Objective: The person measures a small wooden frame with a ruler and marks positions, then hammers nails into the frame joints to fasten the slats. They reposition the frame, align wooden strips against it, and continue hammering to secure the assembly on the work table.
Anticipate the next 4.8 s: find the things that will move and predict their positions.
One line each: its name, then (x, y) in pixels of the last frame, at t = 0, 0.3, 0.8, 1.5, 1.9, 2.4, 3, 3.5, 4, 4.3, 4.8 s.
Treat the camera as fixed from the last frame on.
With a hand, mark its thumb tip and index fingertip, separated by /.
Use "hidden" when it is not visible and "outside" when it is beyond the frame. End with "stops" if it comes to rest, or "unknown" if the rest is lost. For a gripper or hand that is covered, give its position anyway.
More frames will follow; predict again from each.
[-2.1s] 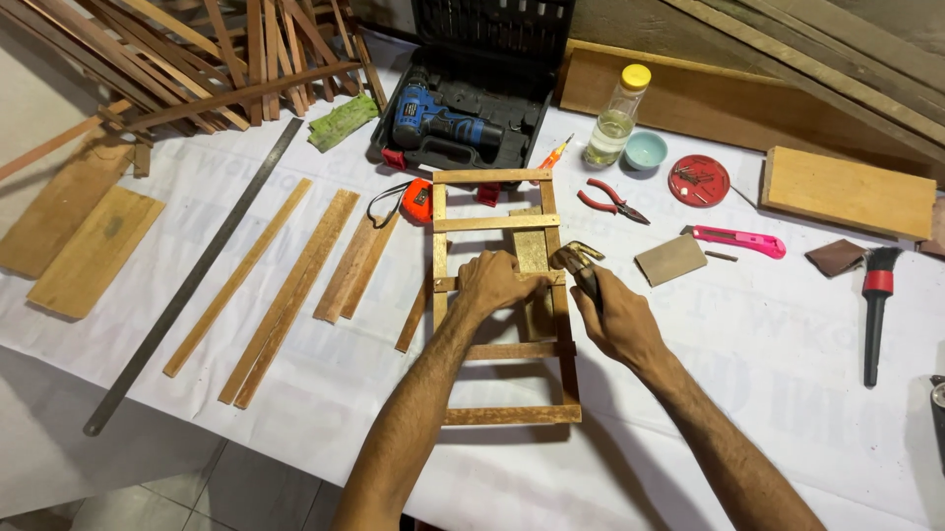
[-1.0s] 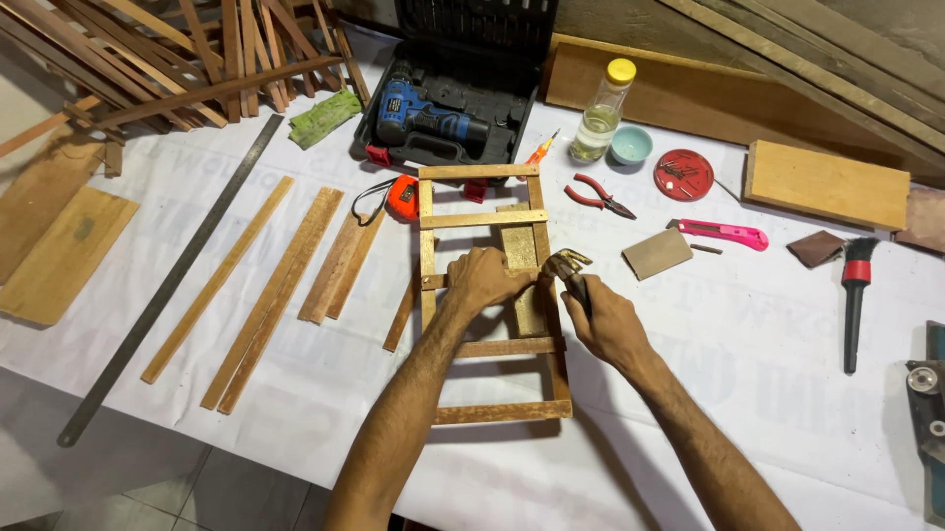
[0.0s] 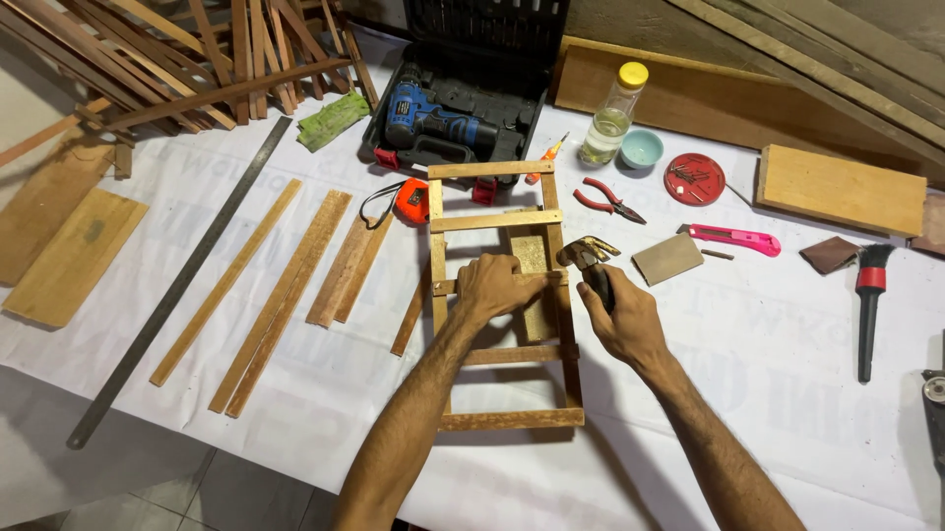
left hand: (544, 279)/(511, 288) (541, 282)/(508, 290) (545, 279)/(510, 286) (547, 281)/(509, 289) (549, 281)/(509, 288) (546, 279)/(508, 287) (552, 278)/(513, 279) (545, 281)/(512, 280) (554, 281)/(511, 273) (551, 279)/(508, 273) (563, 282)/(509, 276)
right hand: (582, 284)/(590, 272) (587, 285)/(597, 273) (578, 295)/(590, 286) (577, 294)/(589, 291) (578, 293)/(589, 286) (580, 299)/(594, 295) stops

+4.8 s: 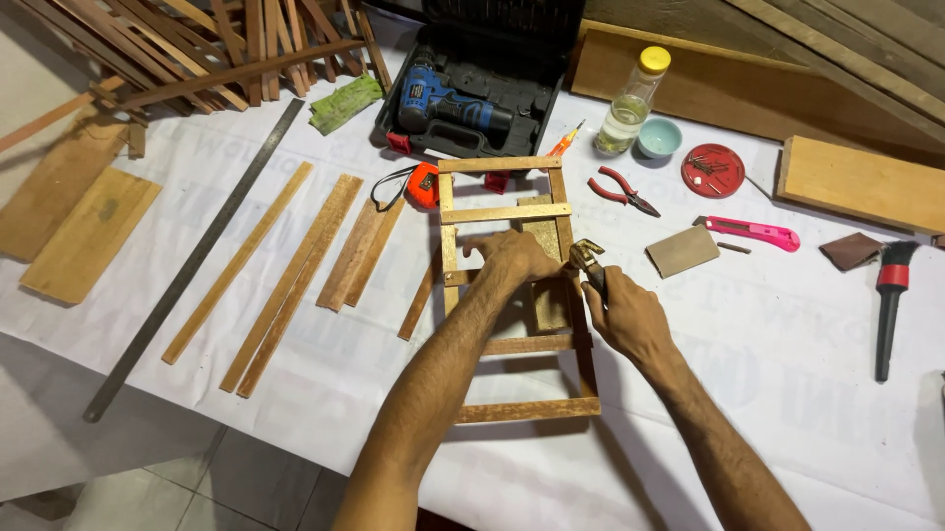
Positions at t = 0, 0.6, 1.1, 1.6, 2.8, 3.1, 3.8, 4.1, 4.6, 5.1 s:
claw hammer: (594, 271) (598, 276) (598, 280) (603, 275) (641, 276) (651, 258) (630, 263) (617, 270) (586, 296) (565, 297)
left hand: (578, 271)/(522, 264) (577, 271)/(524, 266) (564, 272)/(523, 268) (567, 269)/(524, 271) (566, 284)/(527, 274) (555, 287)/(522, 272) (535, 288)/(531, 257) (540, 291)/(531, 256) (526, 297)/(530, 254) (539, 302)/(545, 252)
right hand: (588, 288)/(605, 286) (592, 290)/(607, 289) (594, 295)/(609, 292) (593, 286)/(607, 284) (634, 292)/(638, 292) (644, 288)/(635, 256) (633, 251)/(635, 246) (618, 259)/(622, 253) (615, 245)/(591, 276) (581, 250)/(567, 272)

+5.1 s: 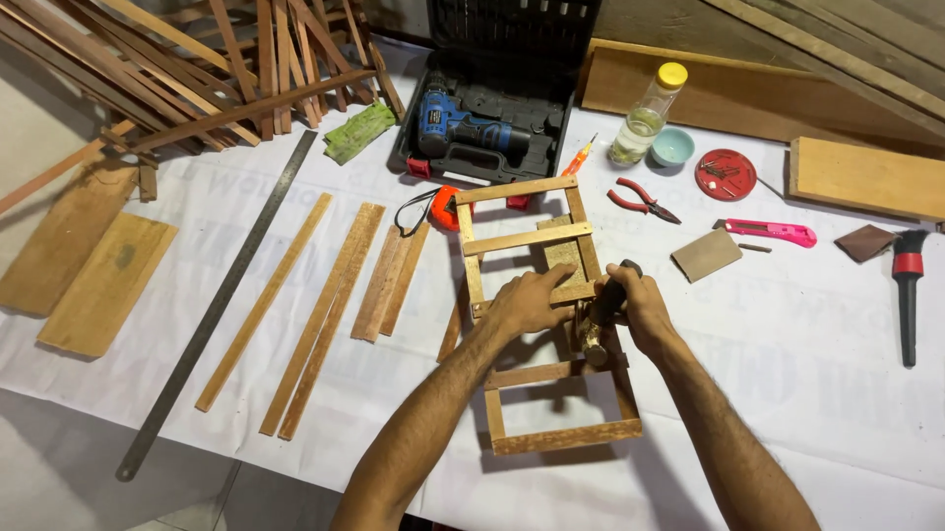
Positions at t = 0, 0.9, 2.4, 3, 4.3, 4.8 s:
ladder-like wooden frame: (537, 304) (543, 292) (532, 297) (537, 298) (654, 257) (621, 248)
claw hammer: (604, 313) (597, 302) (596, 297) (596, 297) (764, 283) (754, 283)
left hand: (578, 319)/(576, 270) (563, 311)/(558, 287) (559, 298)/(565, 281) (559, 302)/(559, 281) (687, 267)/(669, 253) (655, 260)/(638, 246)
right hand: (617, 266)/(601, 289) (619, 251)/(603, 272) (593, 250)/(594, 269) (601, 244)/(602, 268) (720, 277)/(726, 269) (681, 267)/(665, 266)

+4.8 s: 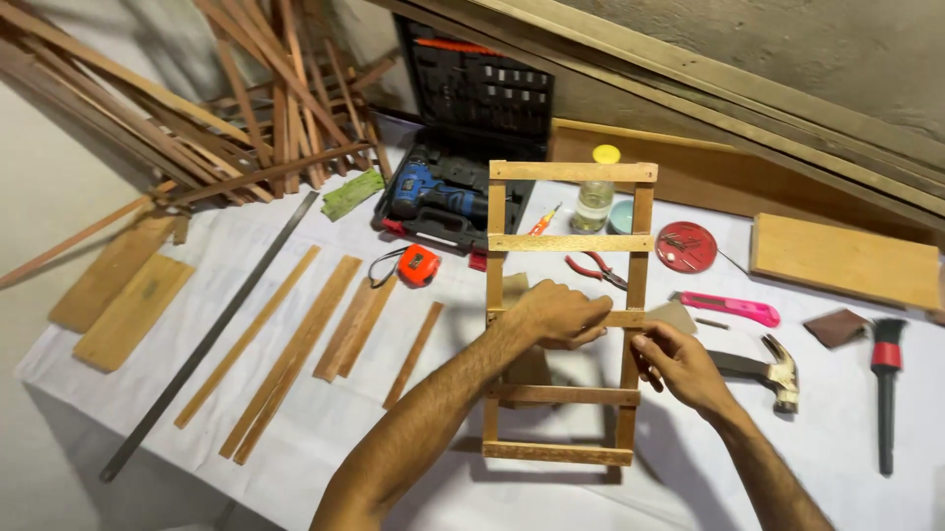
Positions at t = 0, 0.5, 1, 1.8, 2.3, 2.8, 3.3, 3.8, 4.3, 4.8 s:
ladder-like wooden frame: (565, 317) (341, 250) (165, 232) (106, 159) (72, 169) (55, 186) (33, 190) (37, 198) stops
left hand: (604, 333)/(590, 316) (387, 259)/(383, 234) (213, 242)/(223, 226) (164, 176)/(160, 155) (133, 182)/(119, 158) (120, 189)/(105, 172) (125, 176)/(107, 160) (189, 230)/(181, 220) (292, 305)/(286, 291) (308, 308)/(296, 284)
right hand: (636, 342)/(624, 339) (445, 258)/(445, 261) (250, 257)/(253, 263) (191, 162)/(197, 162) (169, 172)/(165, 154) (149, 183)/(148, 164) (161, 182)/(151, 154) (197, 201)/(187, 176) (332, 276)/(313, 271) (367, 348)/(346, 306)

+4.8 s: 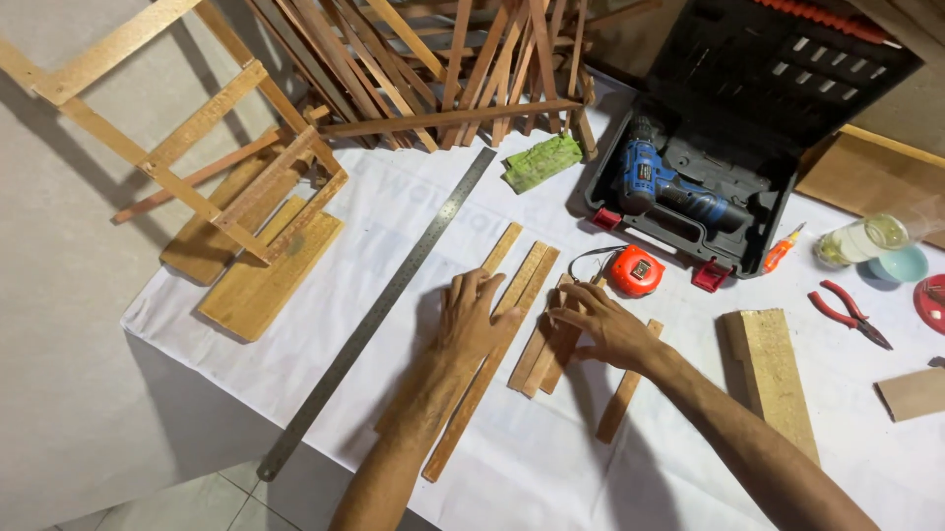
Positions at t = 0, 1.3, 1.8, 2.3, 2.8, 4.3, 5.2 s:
thick pale wooden block: (771, 383) (771, 383) (771, 383) (771, 383) (771, 383) (771, 383) (878, 451)
long narrow light wooden strip: (450, 324) (450, 324) (450, 324) (460, 320) (455, 311) (519, 362) (519, 362)
long brown wooden strip: (475, 351) (487, 375) (465, 370) (469, 347) (464, 339) (815, 381) (802, 498)
long brown wooden strip: (492, 361) (497, 375) (479, 370) (483, 353) (479, 348) (787, 381) (753, 478)
short dark wooden strip: (629, 382) (559, 322) (541, 313) (550, 325) stops
short tan wooden strip: (567, 344) (550, 324) (531, 315) (538, 322) stops
short pinkish wooden strip: (551, 342) (534, 325) (515, 318) (520, 329) (519, 330) (531, 331) (531, 331)
short brown wooden strip: (537, 336) (533, 336) (508, 324) (507, 327) (505, 326) (521, 323) (521, 323)
left hand: (514, 311)/(500, 278) (544, 356)/(546, 334) (537, 354)/(530, 334) (477, 312)/(464, 296) (469, 301)/(464, 282) (716, 390)/(716, 347) (756, 441)/(770, 404)
right hand: (576, 370)/(550, 312) (571, 343)/(565, 308) (553, 342)/(533, 307) (518, 308)/(501, 281) (497, 286)/(486, 257) (774, 365)/(805, 330) (853, 445)/(912, 405)

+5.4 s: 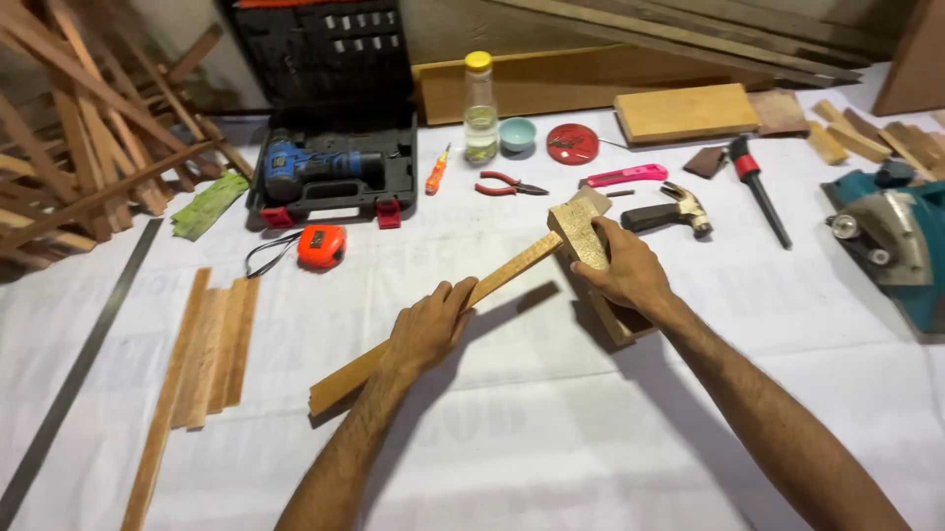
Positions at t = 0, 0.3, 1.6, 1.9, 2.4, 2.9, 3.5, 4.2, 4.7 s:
thick pale wooden block: (602, 270) (743, 264) (790, 256) stops
long brown wooden strip: (439, 317) (542, 294) (560, 289) (557, 291) (530, 284) (527, 284) (513, 281) (517, 281) (487, 271)
long brown wooden strip: (439, 329) (542, 304) (556, 322) (549, 312) (534, 297) (530, 297) (516, 294) (519, 294) (489, 284)
left hand: (475, 312)/(473, 280) (581, 296)/(582, 271) (596, 319)/(587, 304) (587, 316)/(570, 283) (567, 304)/(538, 278) (561, 300)/(544, 274) (543, 299)/(530, 275) (545, 298)/(533, 280) (514, 288)/(504, 270)
right hand: (576, 268)/(598, 217) (716, 264)/(748, 217) (667, 272)/(661, 263) (668, 276)/(660, 264) (648, 275)/(653, 243) (644, 269)/(658, 241) (634, 277)/(641, 251) (641, 272)/(646, 252) (611, 265)/(618, 245)

